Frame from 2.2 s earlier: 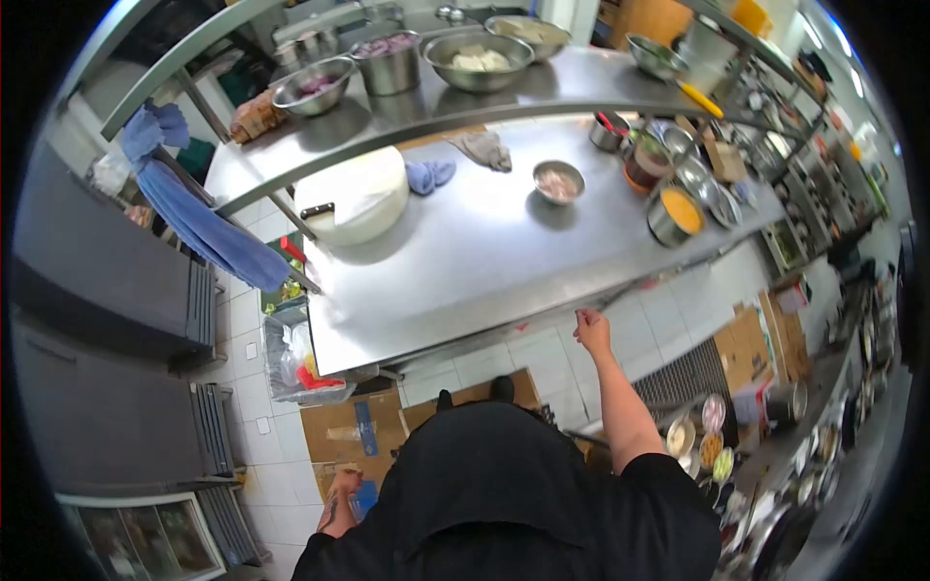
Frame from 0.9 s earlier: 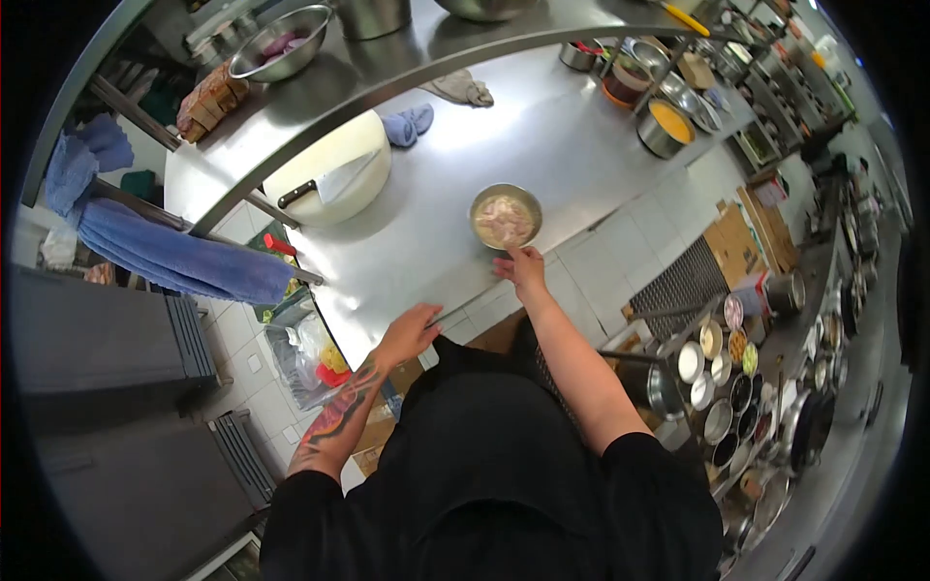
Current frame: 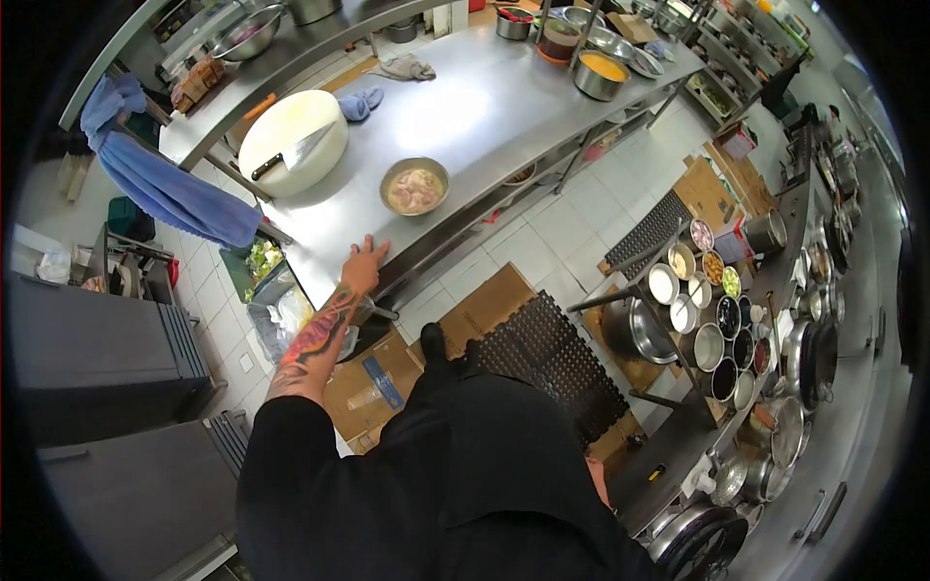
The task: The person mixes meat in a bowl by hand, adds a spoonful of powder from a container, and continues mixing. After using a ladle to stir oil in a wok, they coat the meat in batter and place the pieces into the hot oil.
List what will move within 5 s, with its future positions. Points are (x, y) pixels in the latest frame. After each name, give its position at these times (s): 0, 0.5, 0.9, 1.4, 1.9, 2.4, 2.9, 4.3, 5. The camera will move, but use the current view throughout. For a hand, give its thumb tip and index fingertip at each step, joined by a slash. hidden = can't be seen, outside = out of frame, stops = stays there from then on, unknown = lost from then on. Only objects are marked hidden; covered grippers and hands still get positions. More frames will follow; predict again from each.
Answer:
left hand: (373, 271)/(388, 237) (374, 268)/(388, 233) (375, 267)/(389, 232) (373, 262)/(387, 228) (378, 261)/(391, 232) (372, 259)/(386, 227) (380, 259)/(386, 227) (430, 212)/(417, 190) (421, 199)/(406, 190)
right hand: (582, 453)/(579, 453) (583, 475)/(583, 470) (583, 467)/(583, 462) (572, 479)/(572, 475) (577, 473)/(580, 468) (555, 493)/(558, 488) (556, 489)/(559, 482) (583, 429)/(579, 430) (591, 373)/(589, 375)

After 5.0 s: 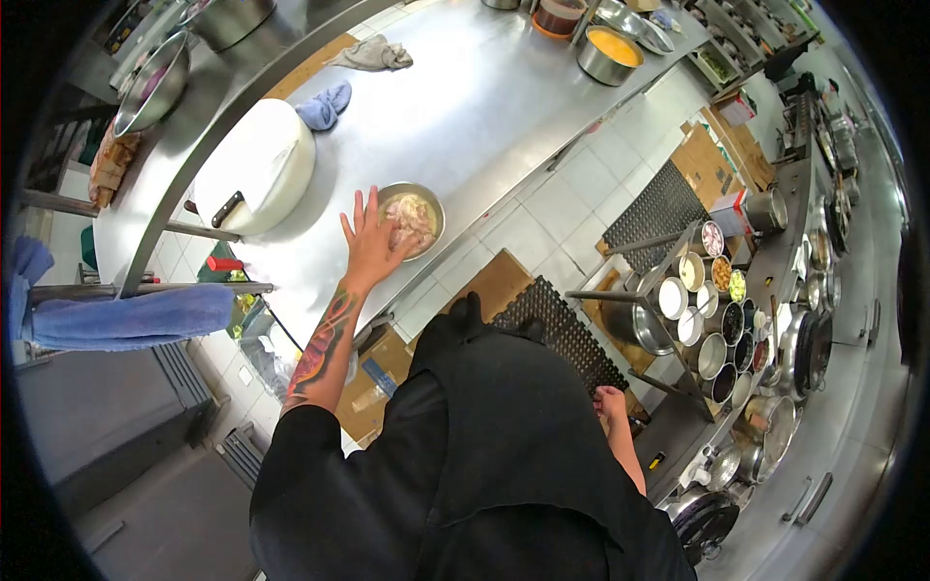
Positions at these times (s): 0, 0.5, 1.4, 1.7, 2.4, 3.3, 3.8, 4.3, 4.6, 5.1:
small steel bowl of meat: (407, 219) (407, 219) (407, 219) (407, 219) (407, 219) (406, 221) (413, 216) (537, 234) (601, 248) (641, 256)
metal seasoning spoon: (687, 260) (687, 260) (687, 260) (687, 260) (687, 260) (687, 260) (687, 260) (699, 268) (705, 272) (717, 275)
left hand: (414, 240)/(394, 225) (399, 233)/(385, 231) (456, 429)/(575, 448) (465, 282)/(463, 278) (252, 318)/(241, 317) (385, 252)/(388, 255) (399, 242)/(397, 239) (508, 261)/(506, 254) (571, 266)/(571, 260) (613, 267)/(613, 262)
right hand: (597, 385)/(595, 386) (586, 381)/(584, 384) (588, 374)/(585, 375) (581, 400)/(577, 402) (591, 342)/(589, 344) (590, 397)/(585, 398) (653, 363)/(648, 372) (680, 243)/(684, 243) (713, 262)/(711, 265) (723, 272)/(719, 272)

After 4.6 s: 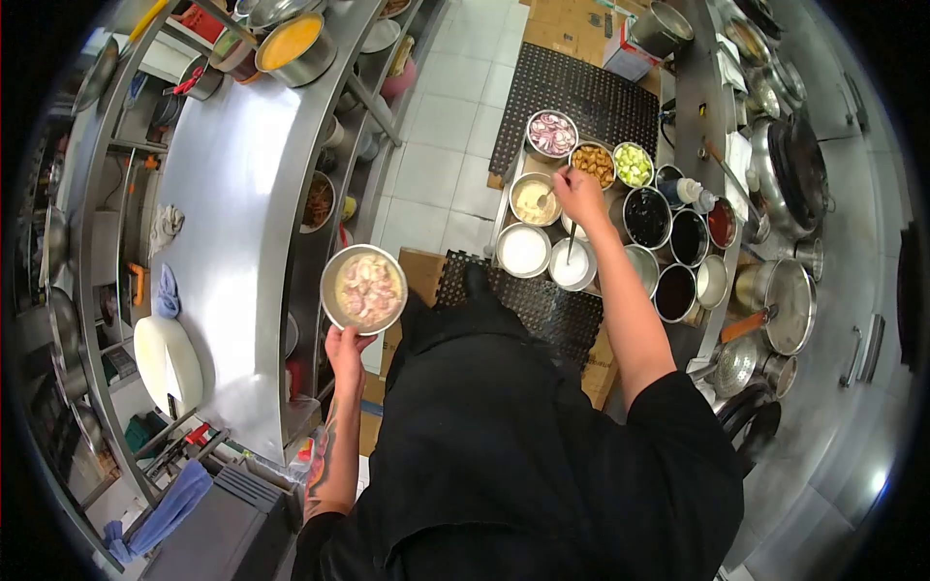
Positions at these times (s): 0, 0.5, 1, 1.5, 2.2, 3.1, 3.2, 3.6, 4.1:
small steel bowl of meat: (363, 289) (419, 258) (424, 256) (428, 255) (462, 228) (266, 288) (254, 296) (247, 306) (244, 304)
metal seasoning spoon: (551, 192) (566, 188) (561, 190) (567, 194) (558, 193) (500, 217) (500, 217) hidden hidden
left hand: (353, 321)/(356, 311) (399, 288)/(402, 278) (403, 287)/(406, 279) (406, 284)/(409, 277) (436, 252)/(437, 250) (266, 313)/(268, 309) (255, 319)/(258, 318) (254, 327)/(258, 328) (252, 328)/(258, 329)
right hand: (555, 172)/(559, 174) (573, 179)/(571, 178) (560, 183)/(558, 183) (575, 184)/(569, 185) (581, 182)/(567, 184) (327, 298)/(316, 281) (272, 319)/(263, 305) (251, 302)/(245, 290) (257, 301)/(244, 289)

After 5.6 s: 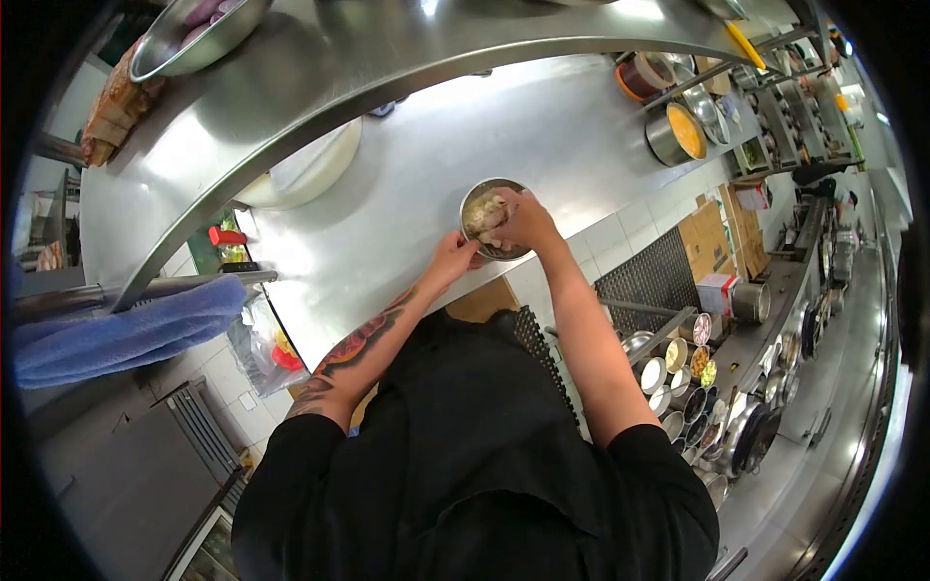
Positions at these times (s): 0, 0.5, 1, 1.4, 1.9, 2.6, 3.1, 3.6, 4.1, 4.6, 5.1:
right hand: (502, 221)/(496, 200) (490, 214)/(490, 194) (488, 227)/(484, 202) (491, 208)/(485, 191) (505, 205)/(500, 196) (506, 216)/(495, 201) (503, 222)/(493, 209) (487, 229)/(481, 211) (494, 227)/(490, 208) (488, 226)/(489, 196) (488, 222)/(484, 207)

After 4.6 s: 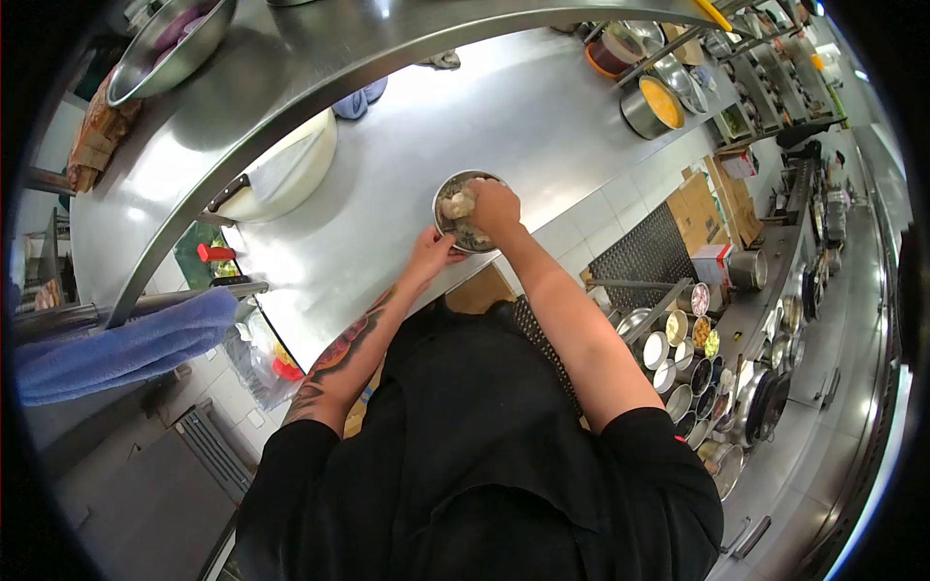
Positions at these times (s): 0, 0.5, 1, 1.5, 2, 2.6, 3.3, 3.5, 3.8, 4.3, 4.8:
small steel bowl of meat: (472, 212) (471, 212) (471, 212) (467, 211) (462, 208) (461, 209) (458, 212) stops
left hand: (453, 230)/(456, 230) (451, 233)/(456, 230) (452, 233)/(454, 232) (449, 233)/(452, 232) (448, 231)/(449, 230) (444, 231)/(446, 230) (441, 234)/(442, 232) (440, 232)/(443, 230) (440, 230)/(443, 227) (437, 233)/(439, 234) (437, 261)/(438, 265)
right hand: (471, 215)/(469, 185) (470, 210)/(464, 196) (463, 217)/(457, 196) (460, 226)/(451, 202) (458, 209)/(454, 189) (462, 217)/(452, 196) (455, 213)/(453, 195) (459, 206)/(454, 191) (455, 220)/(443, 206) (456, 210)/(447, 193) (460, 196)/(460, 194)

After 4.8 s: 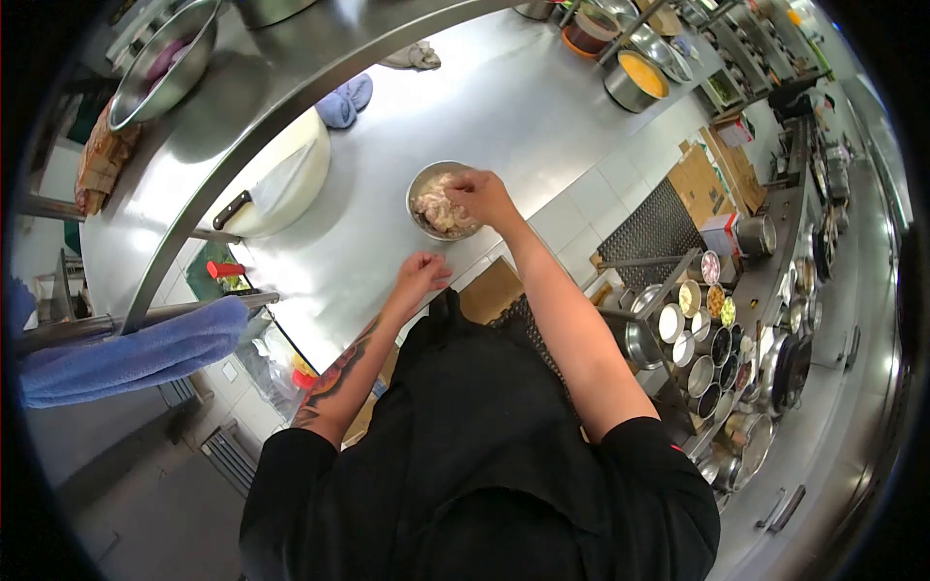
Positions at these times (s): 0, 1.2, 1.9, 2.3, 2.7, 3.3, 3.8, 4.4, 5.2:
long steel ladle with wooden handle: hidden (612, 567) (597, 566) (635, 575) (700, 554) (722, 527) (703, 537) (698, 540) (710, 528)
left hand: (440, 252)/(442, 257) (596, 540)/(598, 532) (564, 558)/(561, 553) (614, 553)/(612, 548) (697, 519)/(699, 522) (730, 504)/(726, 506) (706, 520)/(705, 520) (702, 526)/(700, 525) (712, 504)/(713, 505)
right hand: (453, 186)/(453, 184) (555, 567)/(553, 562) (531, 573)/(530, 568) (536, 563)/(535, 558) (568, 560)/(567, 556) (583, 546)/(583, 542) (556, 546)/(556, 542) (537, 547)/(537, 543) (550, 542)/(549, 538)

